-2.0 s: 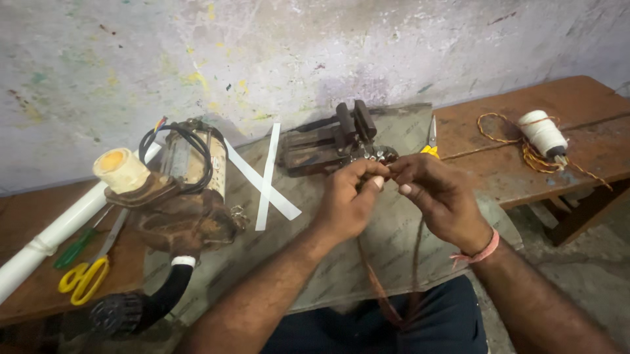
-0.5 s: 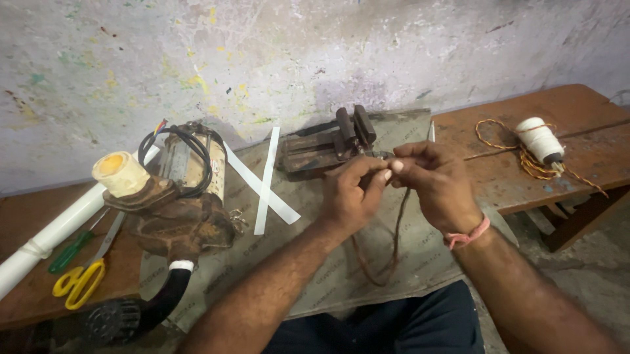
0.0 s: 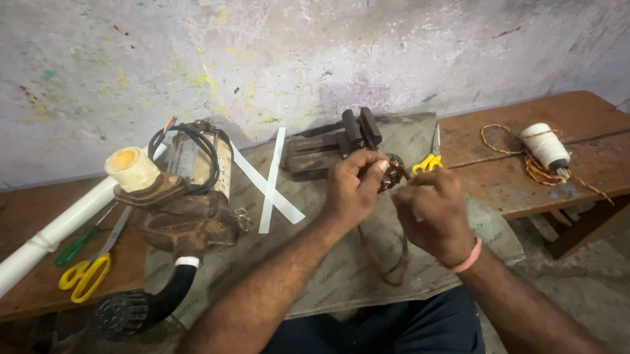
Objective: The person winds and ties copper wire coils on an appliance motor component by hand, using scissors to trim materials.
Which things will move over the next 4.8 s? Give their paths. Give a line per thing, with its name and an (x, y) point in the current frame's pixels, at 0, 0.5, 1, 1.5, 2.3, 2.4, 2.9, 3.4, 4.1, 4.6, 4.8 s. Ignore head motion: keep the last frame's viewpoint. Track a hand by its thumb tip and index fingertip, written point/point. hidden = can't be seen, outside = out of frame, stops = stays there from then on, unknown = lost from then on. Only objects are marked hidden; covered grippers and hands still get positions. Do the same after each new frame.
looped copper wire bundle: (379, 270) (403, 254) (415, 244) (416, 248) (404, 246) (405, 245) (410, 239) (393, 244) (396, 266) (406, 234) (409, 195)
left hand: (382, 163)/(385, 162) (390, 176)/(397, 168) (390, 175)/(394, 167) (387, 173)/(392, 167) (388, 171)/(395, 166) (389, 172)/(399, 166) (386, 169)/(385, 159) (388, 169)/(388, 172) (392, 160)/(394, 163) (390, 124)/(392, 150) (360, 97)/(365, 118)
right hand: (401, 198)/(397, 197) (399, 181)/(401, 181) (405, 178)/(398, 157) (406, 198)/(401, 151) (398, 188)/(400, 173) (394, 182)/(400, 174) (402, 178)/(390, 147) (412, 164)/(402, 130) (415, 167)/(414, 159) (432, 173)/(428, 155) (475, 194)/(464, 189)

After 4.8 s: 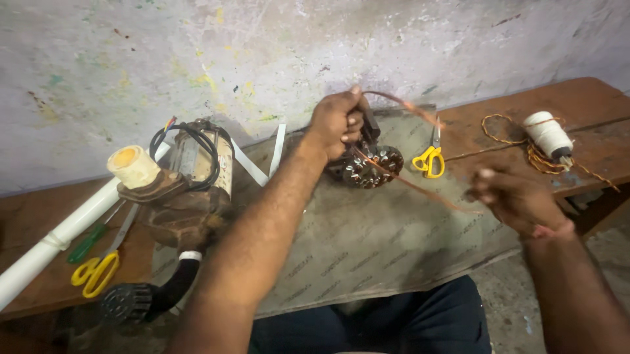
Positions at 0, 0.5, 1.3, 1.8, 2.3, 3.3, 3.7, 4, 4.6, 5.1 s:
looped copper wire bundle: (408, 184) (453, 157) (427, 190) (425, 190) (422, 202) (400, 210) (400, 220) (396, 225) (414, 215) (415, 222)
left hand: (356, 87)/(362, 109) (393, 92)/(391, 109) (402, 106)/(397, 120) (403, 107)/(399, 120) (400, 140)/(397, 132) (391, 140)/(388, 137) (384, 140)/(382, 138) (388, 144)/(385, 139) (386, 146)/(387, 140) (385, 136)/(386, 135)
right hand: (476, 180)/(465, 176) (542, 234)/(521, 237) (454, 282)/(444, 258) (443, 296)/(434, 258) (456, 271)/(450, 256) (400, 284)/(405, 252) (387, 297)/(389, 257) (411, 286)/(413, 283) (443, 280)/(439, 284) (453, 293)/(438, 289)

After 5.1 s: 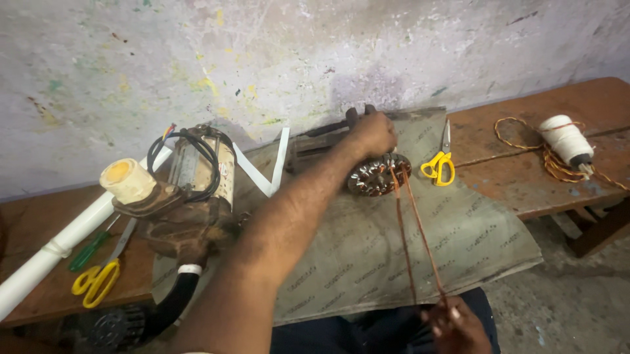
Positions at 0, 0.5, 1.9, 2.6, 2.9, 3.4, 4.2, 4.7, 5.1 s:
looped copper wire bundle: (420, 231) (420, 231) (410, 246) (398, 240) (395, 237) (318, 195) (327, 191) (308, 167) (327, 155)
left hand: (390, 141)/(391, 139) (395, 167)/(399, 136) (396, 193)/(401, 188) (394, 175)/(404, 169) (396, 172)/(404, 167) (394, 153)/(395, 148) (391, 153)/(393, 148) (391, 141)/(390, 139) (391, 146)/(388, 143)
right hand: (459, 305)/(444, 300) (454, 304)/(439, 299) (431, 323)/(422, 305) (394, 180)/(411, 152) (399, 176)/(410, 153) (400, 174)/(403, 166) (395, 178)/(397, 164) stops

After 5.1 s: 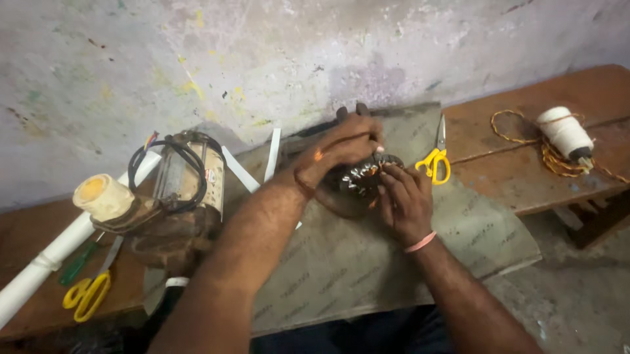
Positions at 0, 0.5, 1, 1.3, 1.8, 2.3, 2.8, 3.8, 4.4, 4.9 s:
looped copper wire bundle: (313, 165) (347, 199) (432, 211) (424, 220) (394, 225) (393, 224) (388, 227) (408, 225) stops
left hand: (379, 152)/(377, 150) (388, 126)/(385, 134) (385, 153)/(391, 146) (386, 156)/(393, 150) (386, 157)/(394, 153) (383, 156)/(390, 153) (387, 155)/(381, 141) (381, 147)/(389, 132) (372, 159)/(380, 156) (373, 144)/(386, 137)
right hand: (383, 187)/(381, 173) (354, 249)/(354, 222) (486, 284)/(458, 268) (463, 292)/(441, 283) (382, 301)/(393, 262) (380, 303)/(389, 255) (377, 327)/(383, 283) (435, 282)/(416, 277) (433, 282)/(412, 278) (429, 281)/(409, 276)

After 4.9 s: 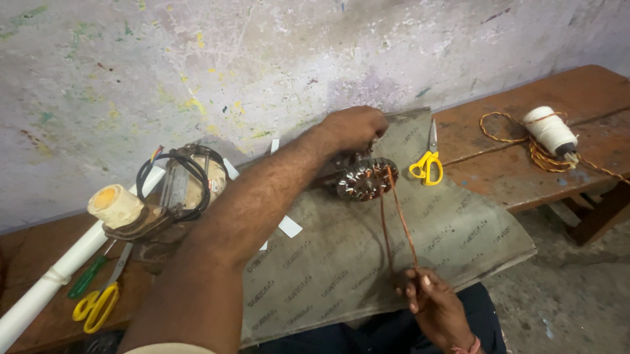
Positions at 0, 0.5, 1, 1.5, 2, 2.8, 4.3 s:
looped copper wire bundle: (404, 221) (400, 226) (405, 221) (413, 220) (413, 220) (410, 222) (411, 233)
left hand: (368, 146)/(380, 138) (393, 169)/(387, 140) (386, 171)/(374, 155) (386, 170)/(375, 156) (386, 169)/(376, 157) (381, 165)/(373, 153) (387, 184)/(384, 153)
right hand: (426, 277)/(408, 272) (424, 271)/(400, 268) (437, 278)/(420, 278) (453, 287)/(436, 279) (453, 288)/(435, 275) (442, 294)/(426, 275) (436, 309)/(428, 277)

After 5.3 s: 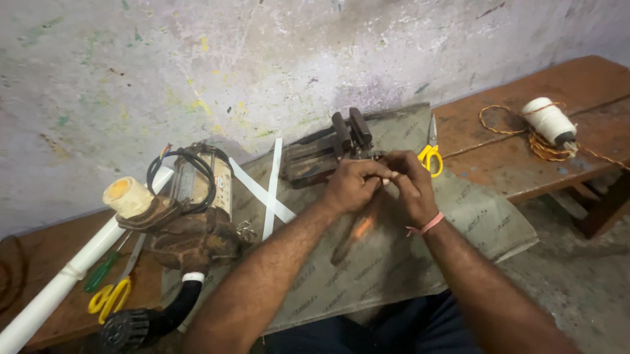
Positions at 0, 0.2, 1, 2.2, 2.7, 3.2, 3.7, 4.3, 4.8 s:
looped copper wire bundle: (362, 226) (387, 230) (313, 188) (306, 184) (303, 180) (301, 177) (315, 184) (393, 204) (408, 208)
left hand: (380, 178)/(389, 172) (377, 169)/(384, 163) (379, 152)/(382, 150) (378, 154)/(383, 151) (374, 158)/(381, 156) (375, 155)/(379, 152) (372, 148)/(371, 146) (369, 140)/(372, 139) (378, 144)/(382, 139)
right hand: (394, 174)/(388, 159) (391, 175)/(388, 160) (378, 175)/(384, 163) (378, 178)/(384, 163) (376, 178)/(387, 159) (374, 179)/(383, 163) (376, 179)/(382, 163) (382, 260)/(378, 245) (471, 237)/(453, 222)

